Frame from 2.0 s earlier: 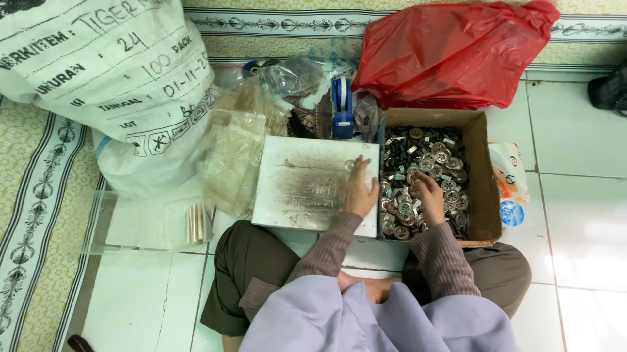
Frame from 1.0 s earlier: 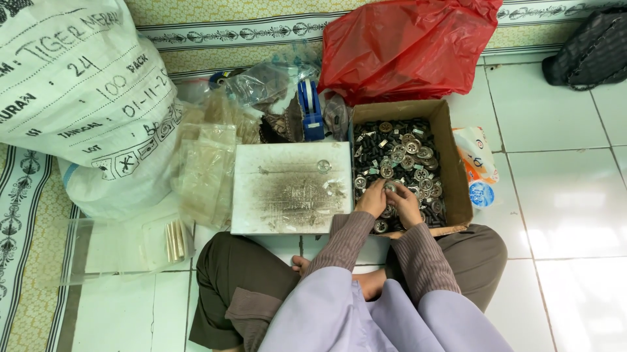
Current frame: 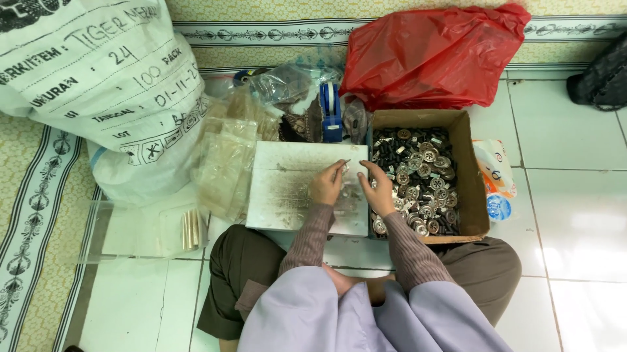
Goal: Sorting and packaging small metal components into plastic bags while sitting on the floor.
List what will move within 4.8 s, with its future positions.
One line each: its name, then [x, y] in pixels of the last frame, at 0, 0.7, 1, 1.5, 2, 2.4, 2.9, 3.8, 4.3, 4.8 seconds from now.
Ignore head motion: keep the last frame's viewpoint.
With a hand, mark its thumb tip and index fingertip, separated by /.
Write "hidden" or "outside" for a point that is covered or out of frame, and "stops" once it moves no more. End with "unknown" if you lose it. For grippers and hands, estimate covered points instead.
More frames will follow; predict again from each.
round silver metal disc: [344, 168] [326, 172] stops
round silver metal disc: hidden hidden hidden hidden hidden hidden [406, 190] [404, 188] [325, 170] [316, 177]
left hand: [340, 168]/[343, 163] [329, 187]/[330, 172] [331, 187]/[331, 169] [348, 169]/[347, 157] [388, 217]/[392, 198] [388, 212]/[388, 200] [404, 191]/[402, 188] [405, 190]/[402, 186] [325, 171]/[322, 168] [322, 179]/[310, 169]
right hand: [360, 171]/[361, 160] [332, 189]/[337, 172] [333, 189]/[336, 173] [416, 177]/[414, 171] [395, 210]/[400, 193] [399, 210]/[399, 201] [413, 191]/[413, 191] [410, 191]/[410, 191] [351, 179]/[353, 168] [327, 190]/[331, 174]

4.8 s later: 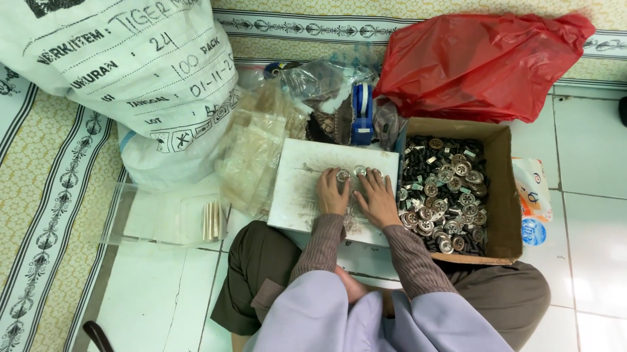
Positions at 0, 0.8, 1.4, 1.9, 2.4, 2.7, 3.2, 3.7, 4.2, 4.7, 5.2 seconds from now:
round silver metal disc: hidden hidden hidden hidden [434, 202] [432, 200] [430, 201] [397, 184] [368, 183] [368, 184] [372, 181]
left hand: [349, 179]/[338, 167] [352, 184]/[349, 170] [390, 190]/[394, 177] [412, 219]/[416, 207] [432, 205]/[431, 200] [429, 197]/[427, 197] [432, 199]/[430, 196] [396, 179]/[395, 174] [361, 187]/[360, 174] [360, 188]/[360, 173] [355, 169]/[350, 160]
right hand: [354, 191]/[359, 175] [355, 191]/[358, 176] [424, 195]/[425, 190] [420, 228]/[423, 210] [438, 204]/[439, 203] [444, 204]/[442, 200] [439, 203]/[440, 199] [404, 185]/[404, 179] [375, 186]/[376, 179] [365, 191]/[366, 180] [418, 183]/[412, 174]

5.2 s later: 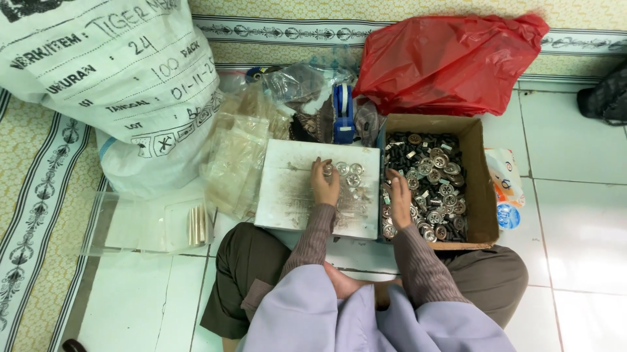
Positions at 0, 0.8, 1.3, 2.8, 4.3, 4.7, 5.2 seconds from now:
round silver metal disc: hidden hidden [410, 198] [368, 184] [343, 179] stops
left hand: [336, 167]/[331, 158] [394, 213]/[397, 201] [405, 203]/[403, 194] [369, 185]/[371, 178] [340, 177]/[326, 159] [404, 218]/[411, 192] [396, 214]/[396, 212]
right hand: [396, 177]/[390, 169] [401, 215]/[407, 196] [411, 201]/[416, 195] [378, 186]/[380, 180] [401, 180]/[398, 168] [403, 208]/[404, 201] [403, 213]/[405, 207]

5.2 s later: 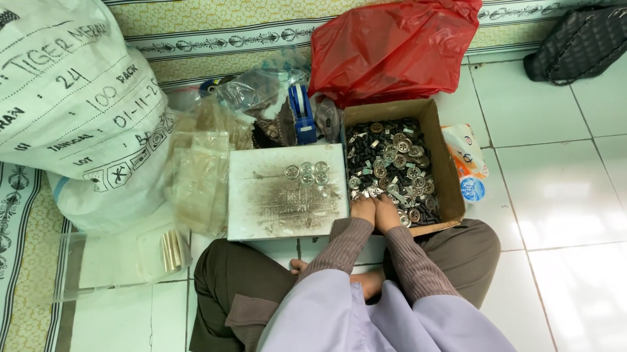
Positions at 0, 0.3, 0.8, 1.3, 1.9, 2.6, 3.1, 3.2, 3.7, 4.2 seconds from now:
round silver metal disc: hidden hidden [377, 188] [371, 188] [303, 179] [287, 184] stops
left hand: [366, 205]/[366, 202] [365, 202]/[369, 197] [375, 192]/[368, 187] [373, 190]/[372, 186] [301, 178]/[297, 175] [291, 186]/[289, 177] [289, 183]/[282, 175] [281, 183]/[270, 176] [370, 197]/[376, 188] [365, 202]/[366, 201]
right hand: [372, 203]/[373, 197] [373, 204]/[374, 200] [385, 193]/[383, 191] [377, 194]/[377, 188] [314, 192]/[311, 176] [298, 197]/[298, 181] [313, 183]/[313, 169] [338, 175]/[338, 164] [370, 208]/[371, 200] [368, 212]/[369, 201]

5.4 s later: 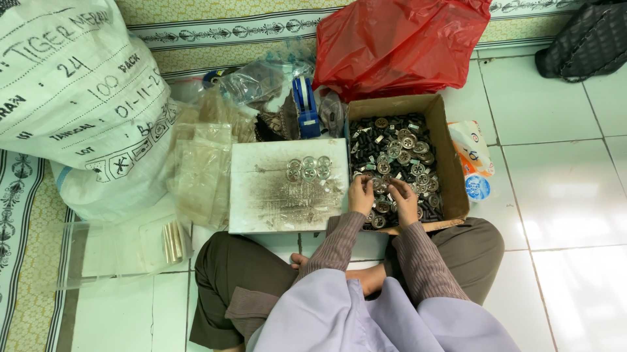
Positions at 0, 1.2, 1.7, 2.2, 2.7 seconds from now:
left hand: [370, 181]/[369, 180] [382, 192]/[382, 181] [385, 195]/[383, 175] [380, 193]/[383, 179] [383, 196]/[376, 177]

